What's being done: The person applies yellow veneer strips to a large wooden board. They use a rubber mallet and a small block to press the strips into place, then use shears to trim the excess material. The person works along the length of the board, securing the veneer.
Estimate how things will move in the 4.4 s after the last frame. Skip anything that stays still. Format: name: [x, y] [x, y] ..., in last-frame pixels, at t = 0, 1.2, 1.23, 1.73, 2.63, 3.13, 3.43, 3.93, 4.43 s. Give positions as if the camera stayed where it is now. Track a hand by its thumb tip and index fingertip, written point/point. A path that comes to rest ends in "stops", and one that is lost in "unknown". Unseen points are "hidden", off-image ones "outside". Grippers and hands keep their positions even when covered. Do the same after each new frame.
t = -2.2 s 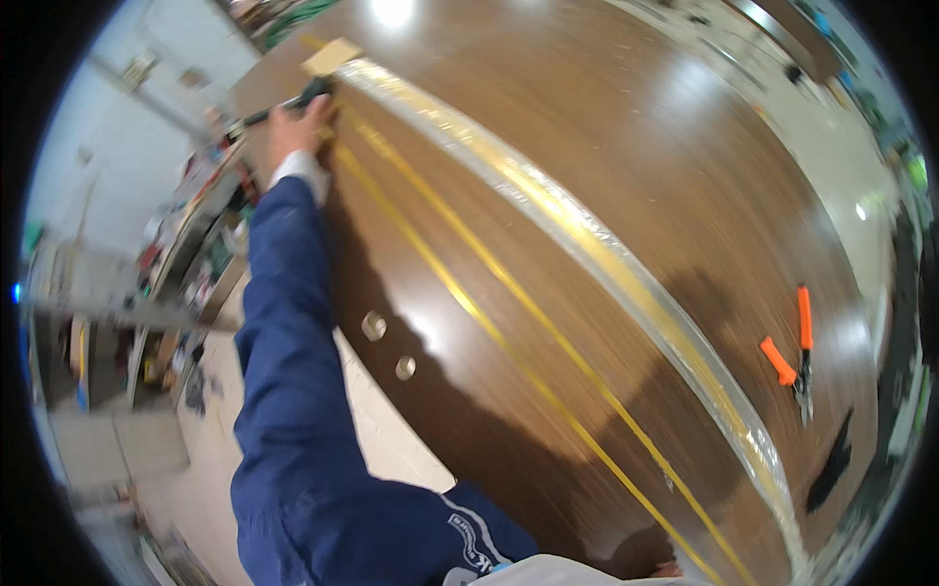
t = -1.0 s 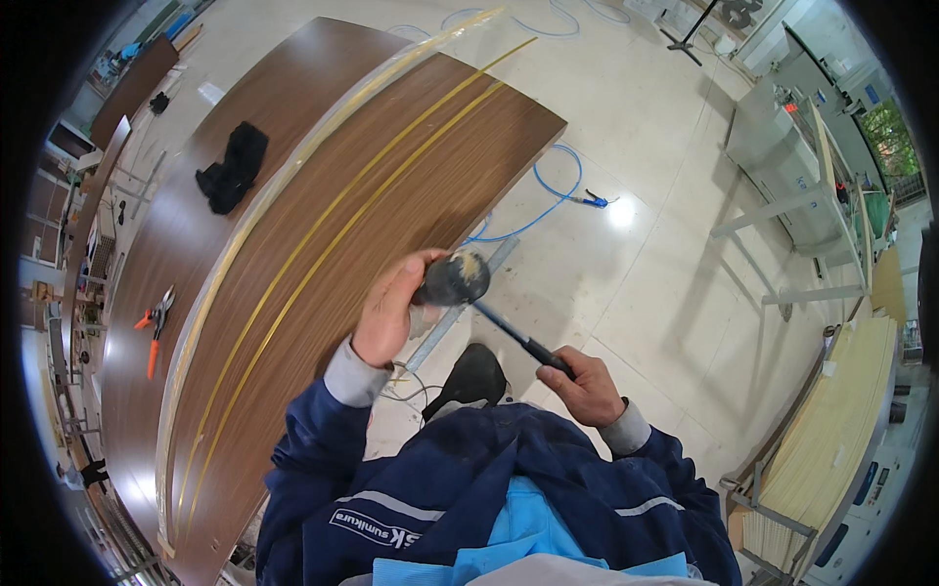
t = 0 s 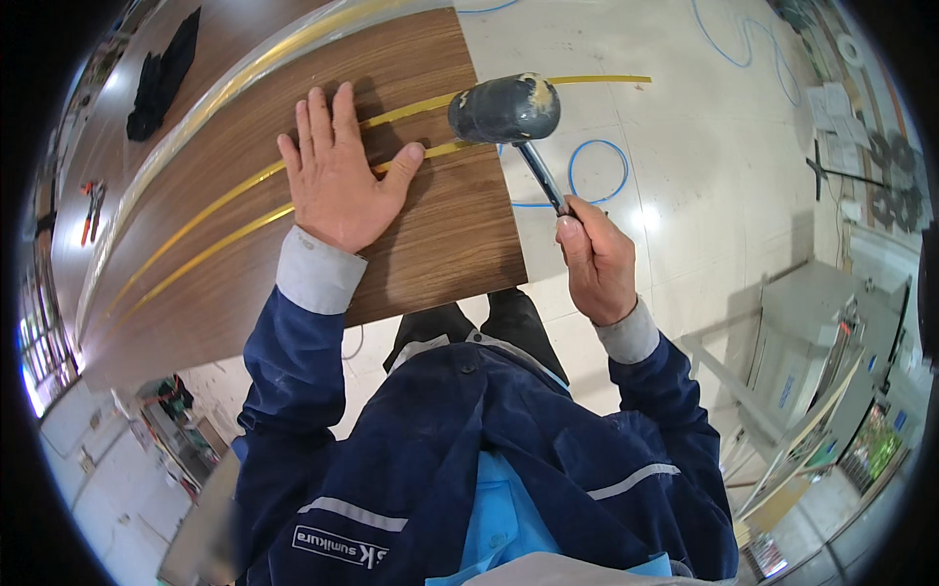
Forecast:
black rubber mallet: [531, 155] [543, 146] [542, 147] [534, 135] [502, 129] [596, 123] [577, 142] [398, 181] [313, 252]
left hand: [418, 148]/[343, 84] [404, 157]/[308, 108] [405, 156]/[308, 107] [400, 140]/[306, 92] [393, 143]/[305, 98] [583, 242]/[518, 131] [407, 229]/[304, 177] [305, 239]/[237, 220] [208, 333]/[210, 322]
right hand: [567, 222]/[562, 201] [604, 204]/[600, 178] [604, 204]/[599, 178] [596, 194]/[593, 168] [577, 181]/[570, 159] [617, 208]/[604, 179] [609, 229]/[591, 190] [471, 229]/[467, 212] [287, 221]/[304, 199]

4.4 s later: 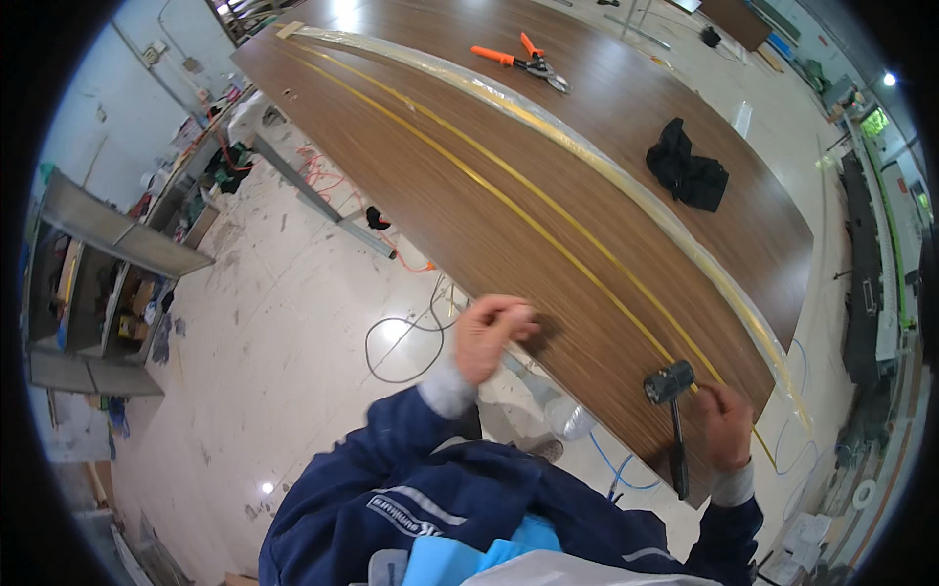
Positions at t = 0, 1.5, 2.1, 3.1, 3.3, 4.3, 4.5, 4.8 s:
orange-handled shears: [528, 63] [351, 5] [186, 98] [234, 64] stops
yellow veneer strip: [491, 189] [491, 189] [491, 189] [254, 31] stops
left hand: [519, 314]/[524, 308] [164, 180]/[172, 181] [192, 99]/[197, 94] [259, 40]/[266, 41] [258, 43]/[260, 48] stops
right hand: [699, 395]/[702, 393] outside/[377, 5] [184, 116]/[205, 94] [215, 72]/[227, 72] stops

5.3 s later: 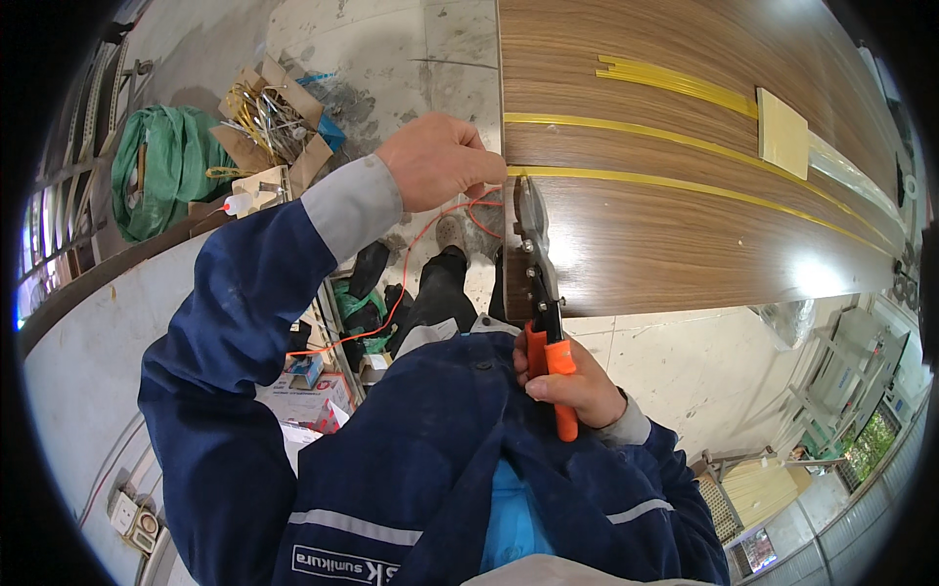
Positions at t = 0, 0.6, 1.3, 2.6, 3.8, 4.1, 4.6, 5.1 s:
orange-handled shears: [541, 297] [528, 297] [524, 298] [710, 292] [759, 72] stops
left hand: [500, 175]/[469, 186] [499, 173]/[471, 186] [496, 170]/[466, 185] [405, 162]/[379, 99] [540, 171]/[541, 150] [521, 179]/[533, 159] [534, 182]/[543, 160] [529, 170]/[537, 170]
right hand: [527, 390]/[519, 347] [509, 378]/[506, 340] [502, 372]/[491, 351] [669, 386]/[643, 282] [762, 100]/[770, 108] [598, 177]/[639, 197] [582, 172]/[643, 185] [557, 174]/[633, 184]

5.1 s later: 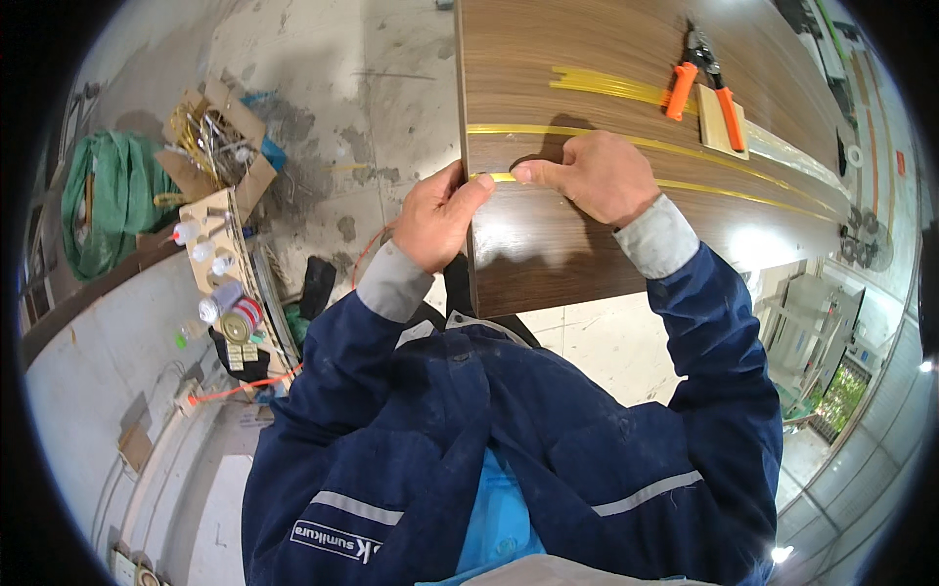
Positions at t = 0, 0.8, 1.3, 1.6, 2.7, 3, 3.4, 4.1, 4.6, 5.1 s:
orange-handled shears: [701, 73] [767, 111] [732, 390] [763, 380] [823, 327] [825, 309] [822, 295] [863, 207] [862, 192] [852, 197]
yellow veneer strip: [712, 189] [850, 228] stops
plastic-wrapped bundle of yellow strips: [785, 154] [785, 154] [785, 154] [785, 154] [785, 154] [785, 154] [785, 154] [844, 158] [865, 223] [865, 223]
left hand: [485, 177]/[490, 177] [489, 181]/[450, 107] [537, 185]/[520, 126] [480, 107]/[417, 77] [817, 334]/[818, 325] [841, 279]/[844, 267] [841, 188]/[846, 178] [838, 146]/[836, 139] [863, 233]/[858, 230] [841, 218]/[835, 216]
right hand: [512, 179]/[581, 183] [729, 107]/[721, 119] [688, 387]/[682, 390] [733, 380]/[730, 378] [801, 325]/[806, 317] [813, 313]/[812, 308] [814, 296]/[812, 295] [858, 215]/[853, 201] [859, 191]/[851, 184] [853, 187]/[845, 185]

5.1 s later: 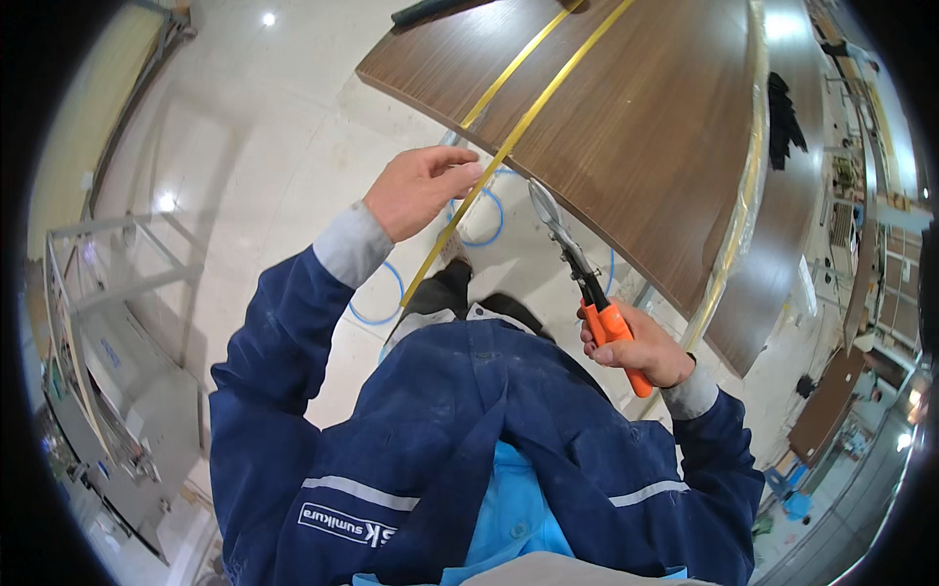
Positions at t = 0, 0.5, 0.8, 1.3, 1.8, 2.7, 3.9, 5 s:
orange-handled shears: [590, 286] [596, 299] [608, 278] [621, 273] [617, 282] [608, 285] [719, 177] [756, 123]
yellow veneer strip: [580, 53] [592, 30] [594, 24] [588, 30] [586, 34] [596, 24] [600, 17] [621, 32]
left hand: [474, 168]/[475, 166] [498, 168]/[494, 186] [495, 172]/[485, 189] [496, 170]/[493, 184] [496, 170]/[491, 186] [499, 176]/[497, 197] [484, 185]/[437, 163] [518, 157]/[519, 148]
right hand: [598, 359]/[582, 318] [634, 335]/[602, 299] [654, 306]/[607, 281] [661, 284]/[621, 270] [659, 292]/[620, 273] [642, 301]/[606, 272] [708, 162]/[662, 172] [739, 104]/[706, 111]

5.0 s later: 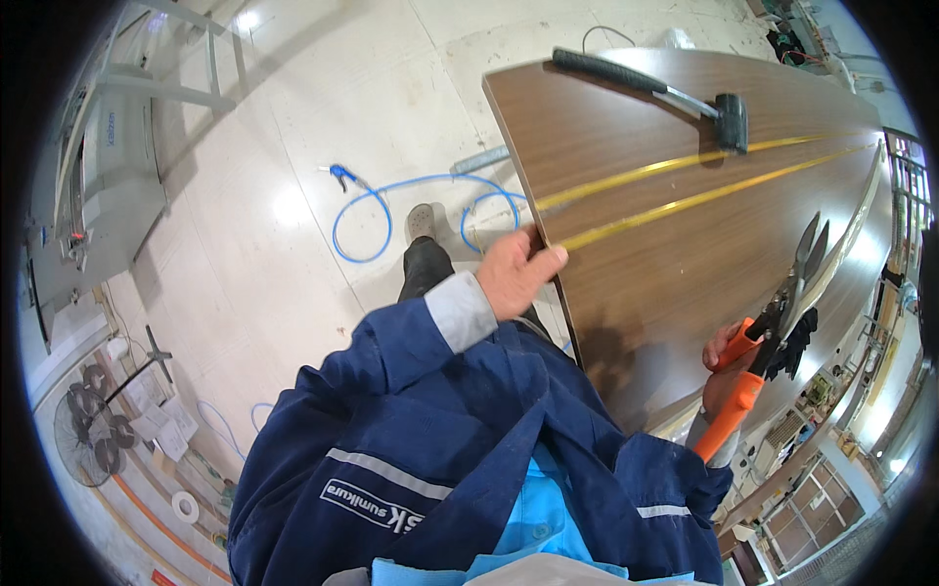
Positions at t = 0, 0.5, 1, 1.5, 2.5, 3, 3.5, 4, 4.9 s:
black rubber mallet: [687, 101] [687, 101] [687, 101] [687, 101] [652, 162] [756, 167] [856, 148] [869, 183] [883, 205]
orange-handled shears: [769, 334] outside [310, 51] [509, 65] [604, 167] [604, 167] [604, 167] hidden hidden
yellow veneer strip: [726, 190] [801, 192] stops
left hand: [565, 252]/[571, 238] [270, 40]/[316, 34] [292, 9]/[316, 34] [344, 22]/[338, 25] [753, 33]/[762, 42] [802, 97]/[793, 93] [736, 8]/[732, 8] unknown
right hand: [764, 342]/[736, 323] outside [322, 35]/[323, 56] [506, 52]/[502, 57] [568, 104]/[565, 131] [705, 89]/[685, 78] [848, 136]/[841, 130] [866, 172]/[862, 168] [878, 189]/[876, 191]

